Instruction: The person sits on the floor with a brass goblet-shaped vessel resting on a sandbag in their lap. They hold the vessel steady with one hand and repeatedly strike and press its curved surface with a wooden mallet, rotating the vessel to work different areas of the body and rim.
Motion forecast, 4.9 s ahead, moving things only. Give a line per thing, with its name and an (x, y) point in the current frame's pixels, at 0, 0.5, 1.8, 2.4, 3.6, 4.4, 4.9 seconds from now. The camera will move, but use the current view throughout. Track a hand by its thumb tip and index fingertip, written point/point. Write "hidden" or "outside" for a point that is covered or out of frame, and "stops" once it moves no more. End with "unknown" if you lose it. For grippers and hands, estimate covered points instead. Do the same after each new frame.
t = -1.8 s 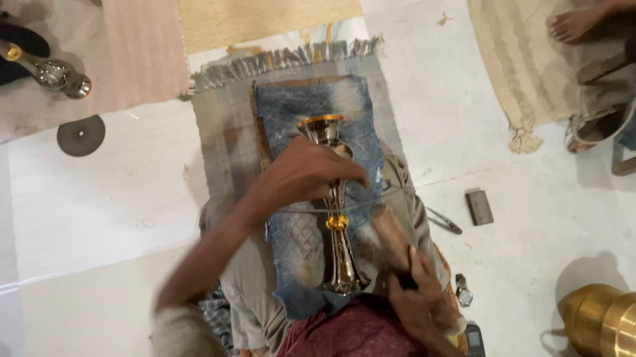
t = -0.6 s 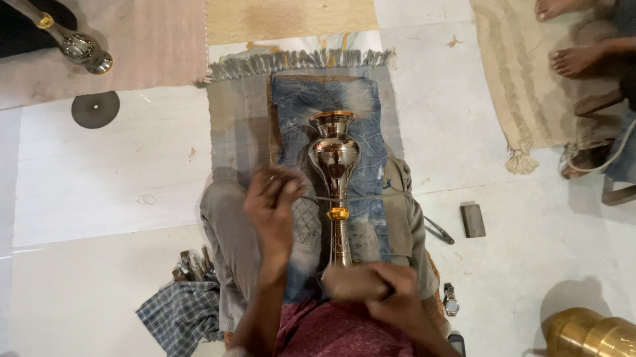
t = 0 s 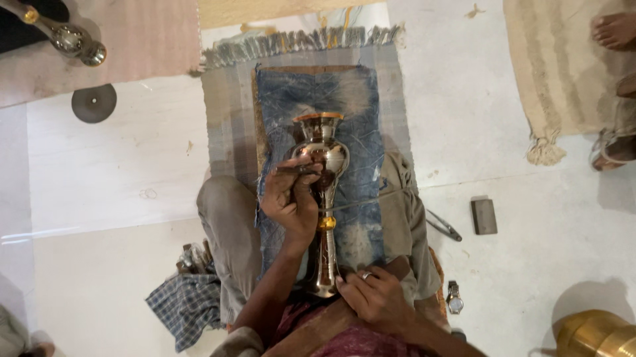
wooden stick mallet: (343, 311) (403, 222) (407, 226) (406, 244) (437, 226) (418, 209) (413, 201)
small engraving chisel: (298, 170) (314, 181) (351, 177) (356, 190) (322, 141) (356, 165) (351, 156)
left hand: (303, 168)/(303, 162) (306, 178)/(309, 167) (330, 174)/(360, 173) (343, 170)/(370, 184) (326, 151)/(334, 129) (337, 157)/(369, 157) (327, 161)/(361, 149)
right hand: (343, 290)/(339, 279) (402, 252)/(400, 202) (413, 256)/(425, 227) (399, 255)/(420, 236) (380, 228)/(411, 216) (397, 246)/(420, 210) (402, 244)/(416, 202)

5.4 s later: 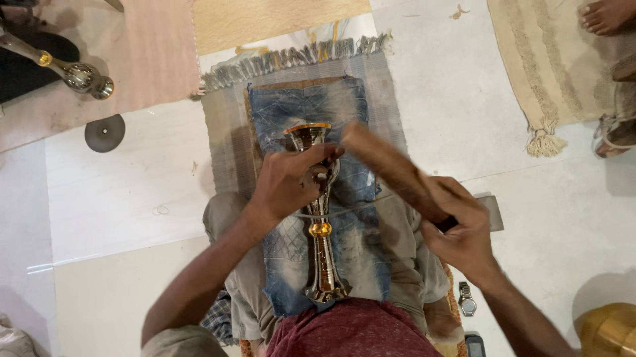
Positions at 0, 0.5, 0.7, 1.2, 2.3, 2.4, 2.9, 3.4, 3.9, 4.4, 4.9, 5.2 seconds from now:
wooden stick mallet: (407, 182) (397, 171) (389, 168) (376, 183) (379, 192) (373, 193) (432, 224) (412, 227) (409, 222) (404, 214) (406, 219) (429, 220)
small engraving chisel: (330, 159) (304, 174) (305, 176) (308, 188) hidden hidden (352, 188) (367, 190) (338, 156) (347, 169) (357, 182) (356, 186)
left hand: (318, 172)/(336, 148) (305, 177)/(313, 155) (306, 180)/(313, 160) (303, 184)/(306, 175) (318, 192)/(324, 186) (321, 194)/(327, 189) (331, 187)/(355, 181) (350, 179)/(377, 181) (329, 163)/(346, 143) (328, 173)/(356, 158) (336, 171)/(369, 175) (342, 177)/(363, 178)
right hand: (431, 220)/(420, 172) (426, 207)/(394, 160) (423, 202)/(383, 153) (407, 218)/(387, 171) (413, 206)/(374, 182) (406, 210)/(384, 183) (417, 247)/(430, 224) (410, 250)/(427, 226) (401, 256)/(418, 221) (399, 244)/(416, 211) (416, 243)/(433, 220) (423, 241)/(440, 215)

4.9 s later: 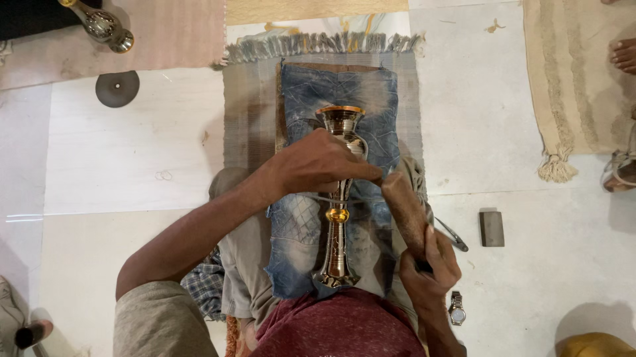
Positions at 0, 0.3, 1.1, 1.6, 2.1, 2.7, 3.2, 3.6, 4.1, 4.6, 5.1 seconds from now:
wooden stick mallet: (409, 222) (434, 225) (433, 207) (414, 182) (395, 174) (390, 187) (386, 186) (374, 186) (409, 197) (414, 208) (404, 243)
small engraving chisel: (370, 178) (370, 180) (336, 172) hidden hidden (331, 172) hidden hidden hidden (359, 174) (357, 185)
left hand: (350, 163)/(383, 172) (356, 169)/(379, 173) (336, 176)/(355, 170) (326, 187)/(323, 175) (320, 185)/(322, 175) (323, 167)/(330, 155) (324, 179)/(314, 176) (328, 179)/(321, 175) (322, 182)/(329, 173) (333, 168)/(368, 164) (338, 174)/(365, 185)
right hand: (415, 247)/(437, 227) (424, 246)/(447, 222) (451, 234)/(447, 195) (444, 201)/(383, 166) (408, 190)/(343, 156) (392, 226)/(404, 183) (403, 201)/(382, 170) (404, 191)/(376, 173) (418, 203)/(407, 179) (409, 239)/(431, 203) (389, 262)/(417, 238)

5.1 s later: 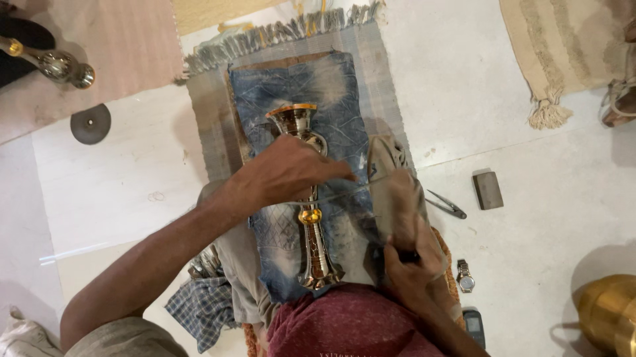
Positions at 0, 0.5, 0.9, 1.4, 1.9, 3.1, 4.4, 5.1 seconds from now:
wooden stick mallet: (402, 220) (378, 217) (403, 215) (397, 192) (423, 209) (441, 164) (401, 134) (326, 152)
small engraving chisel: (341, 175) (336, 163) (340, 167) (335, 158) (338, 165) (341, 157) (299, 187) (297, 186)
left hand: (320, 167)/(349, 173) (316, 160)/(349, 157) (312, 161)/(349, 161) (314, 165)/(343, 152) (319, 161)/(341, 154) (335, 160)/(346, 149) (301, 177)/(301, 170) (298, 168)/(300, 168)
right hand: (391, 242)/(414, 214) (384, 251)/(393, 212) (388, 232)/(403, 208) (410, 228)/(421, 188) (411, 230)/(428, 194) (449, 196)/(441, 156) (371, 163)/(303, 145) (326, 167)/(266, 156)

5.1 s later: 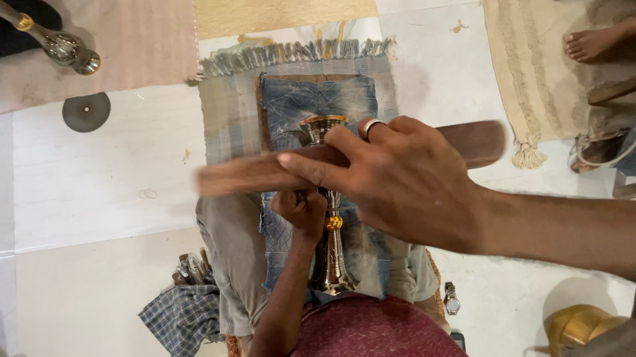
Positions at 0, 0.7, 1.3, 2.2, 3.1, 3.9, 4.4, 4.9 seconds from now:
wooden stick mallet: (353, 163) (358, 153) (385, 207) (388, 210) (390, 229) (420, 157) (426, 149) (387, 149)
small engraving chisel: (300, 197) (309, 186) (330, 169) (344, 161) (347, 176) (324, 161) (307, 173) (319, 159)
left hand: (303, 179)/(304, 179) (310, 178)/(317, 167) (308, 175)/(338, 158) (328, 170)/(354, 149) (335, 173)/(363, 174) (315, 165)/(331, 145) (303, 165)/(311, 149) (313, 165)/(321, 145)
right hand: (350, 177)/(296, 159) (379, 171)/(313, 143) (382, 241)/(391, 207) (383, 245)/(398, 207) (383, 254)/(405, 224) (436, 198)/(437, 139) (448, 167)/(379, 136) (403, 191)/(402, 139)

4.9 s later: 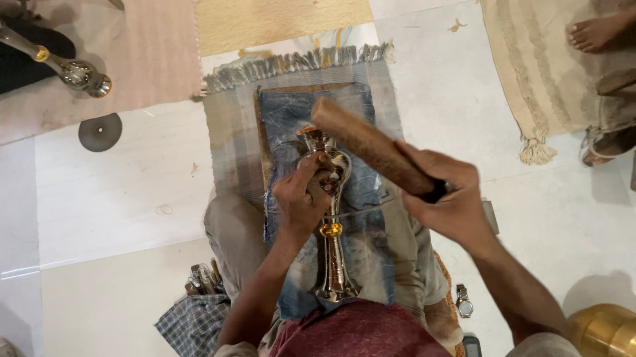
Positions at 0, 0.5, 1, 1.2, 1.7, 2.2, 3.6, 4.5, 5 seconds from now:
wooden stick mallet: (386, 154) (411, 156) (412, 204) (347, 294) (343, 282) (445, 243) (375, 164) (406, 219) (435, 204)
small engraving chisel: (320, 167) (331, 167) (335, 166) (268, 166) (271, 200) (305, 183) (326, 188) (351, 194) (347, 192)
left hand: (315, 172)/(322, 153) (318, 181)/(333, 157) (324, 159)/(339, 152) (282, 168)/(273, 157) (280, 203)/(269, 186) (314, 186)/(309, 173) (317, 197)/(326, 175) (326, 192)/(356, 187) (327, 192)/(351, 185)
right hand: (404, 194)/(399, 144) (419, 195)/(433, 135) (431, 243)/(432, 201) (372, 313)/(364, 291) (373, 283)/(366, 273) (401, 255)/(403, 248) (409, 209)/(401, 150) (413, 257)/(420, 217) (432, 237)/(450, 193)

